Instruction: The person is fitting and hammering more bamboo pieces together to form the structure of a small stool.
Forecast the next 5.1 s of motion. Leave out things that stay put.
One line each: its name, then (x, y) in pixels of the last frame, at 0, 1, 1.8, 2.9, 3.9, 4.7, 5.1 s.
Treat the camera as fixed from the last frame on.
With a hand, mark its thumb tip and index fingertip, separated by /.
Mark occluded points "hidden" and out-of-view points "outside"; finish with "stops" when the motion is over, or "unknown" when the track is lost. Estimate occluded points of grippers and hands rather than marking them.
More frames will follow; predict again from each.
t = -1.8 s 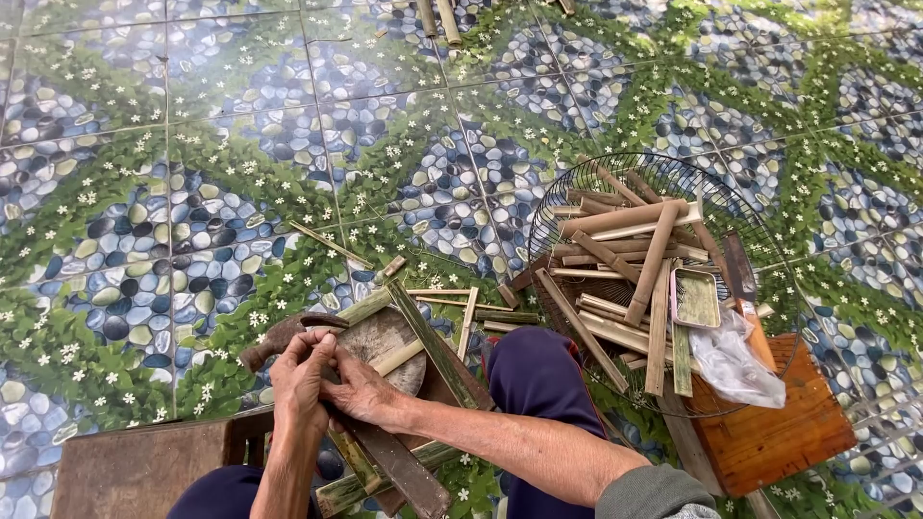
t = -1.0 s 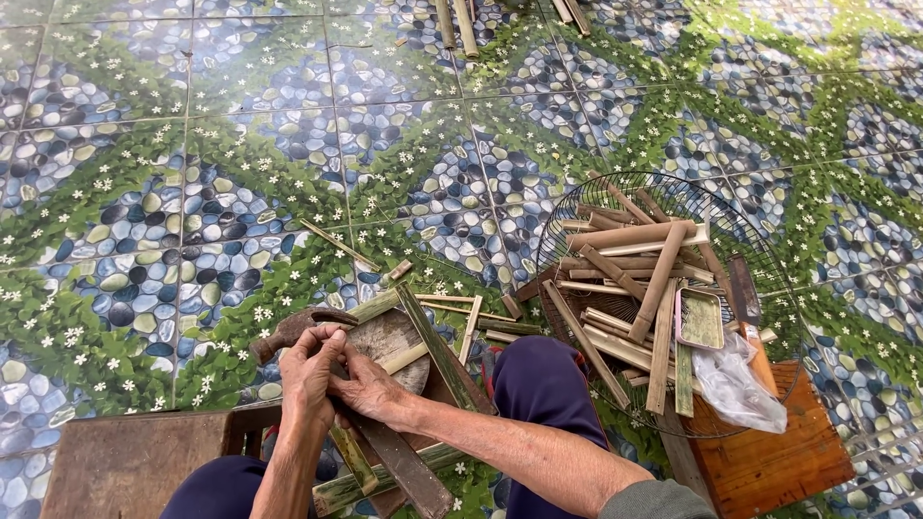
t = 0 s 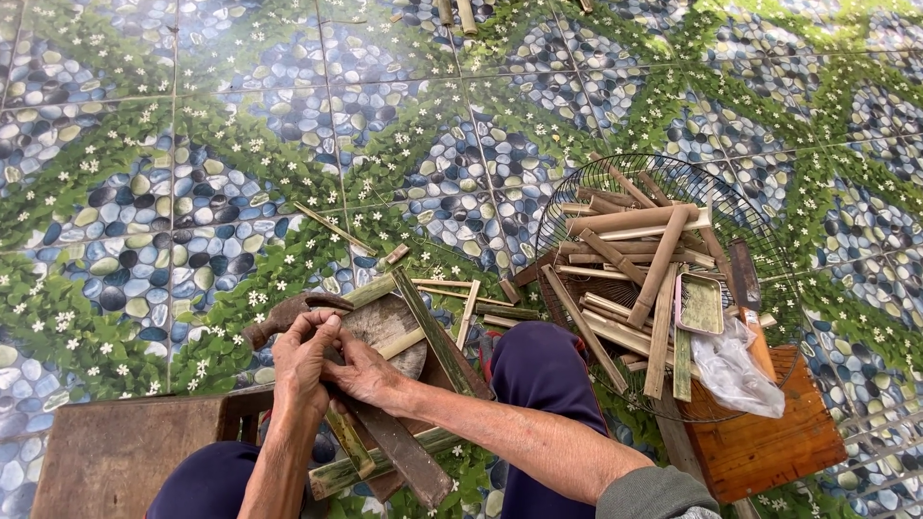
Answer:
claw hammer with wooden handle: (353, 399) (434, 279) (473, 272) (485, 261) (454, 317) (456, 319) (460, 323)
green bamboo frame with pale crosspiece: (395, 347) (395, 347) (395, 347) (395, 347) (369, 342) stops
left hand: (340, 319)/(333, 317) (293, 331)/(292, 332) (324, 348)/(322, 349) (304, 361)/(300, 365) (320, 367)/(317, 363) stops
right hand: (292, 372)/(313, 363) (411, 235)/(421, 233) (446, 222)/(459, 222) (467, 206)/(469, 220) (418, 309)/(435, 284) (423, 309)/(438, 290) (425, 311)/(440, 293)

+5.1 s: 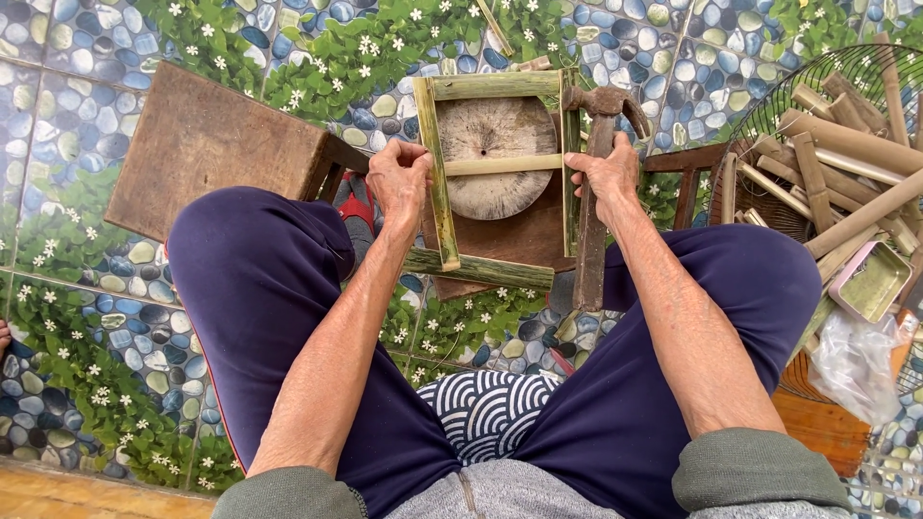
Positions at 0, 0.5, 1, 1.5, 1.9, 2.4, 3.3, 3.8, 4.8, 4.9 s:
claw hammer with wooden handle: (597, 187) (610, 178) (623, 204) (607, 203) (586, 202) (570, 206) (529, 220) (493, 205) stops
left hand: (428, 158)/(427, 153) (431, 163)/(428, 156) (439, 161)/(435, 157) (439, 157)/(435, 158) (439, 151)/(438, 160) (441, 151)/(438, 161) (437, 158)/(435, 168) stops
right hand: (567, 155)/(592, 143) (591, 142)/(618, 135) (587, 167)/(608, 159) (570, 165)/(592, 153) (545, 171)/(564, 155) (524, 174)/(540, 158) (490, 202)/(502, 176) (469, 194)/(476, 167) stops

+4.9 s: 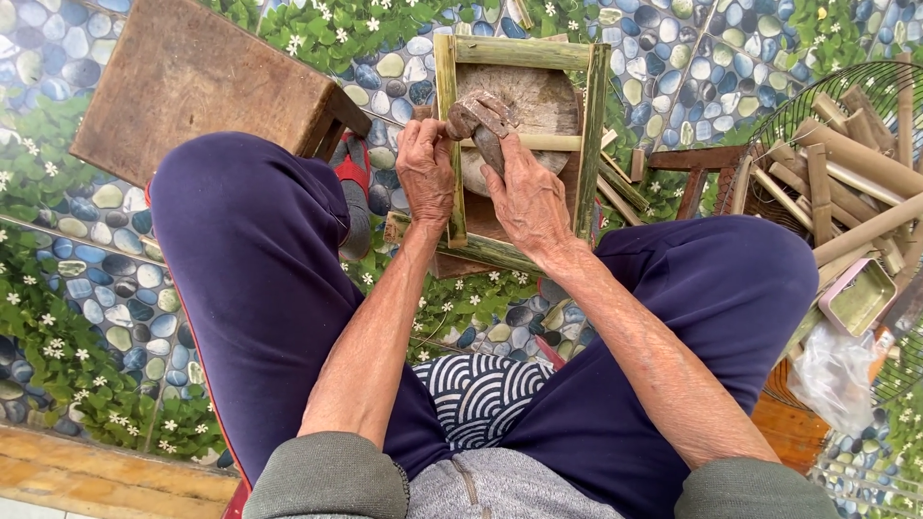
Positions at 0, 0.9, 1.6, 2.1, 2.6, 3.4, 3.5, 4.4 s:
claw hammer with wooden handle: (509, 177) (511, 177) (506, 194) (510, 194) (540, 202) (570, 198) stops
left hand: (451, 129)/(450, 140) (450, 129)/(451, 130) (447, 142)/(451, 144) (446, 146)/(447, 145) (438, 121)/(434, 123) (570, 123)/(563, 122) (563, 121)/(561, 122) (550, 126)/(547, 126)
right hand: (484, 167)/(494, 136) (492, 169)/(499, 138) (489, 173)/(498, 163) (490, 179)/(500, 162) (516, 147)/(523, 139) (588, 114)/(609, 98) (579, 121)/(568, 109) (561, 148)/(560, 121)

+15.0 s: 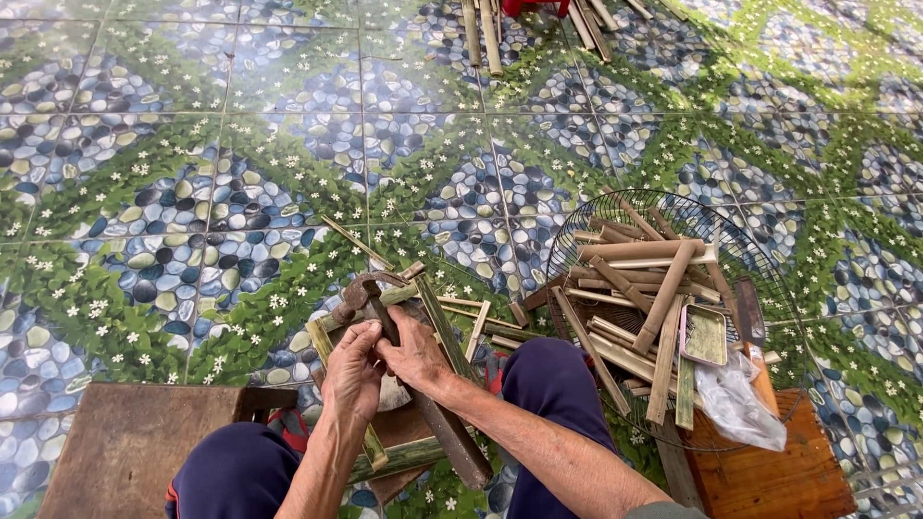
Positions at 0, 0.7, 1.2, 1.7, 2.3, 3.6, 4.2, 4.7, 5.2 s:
claw hammer with wooden handle: (410, 372) (409, 375) (409, 378) (407, 390) stops
right hand: (377, 336)/(378, 323) (378, 338)/(377, 326) (374, 340)/(373, 341) (375, 357)/(381, 350) stops

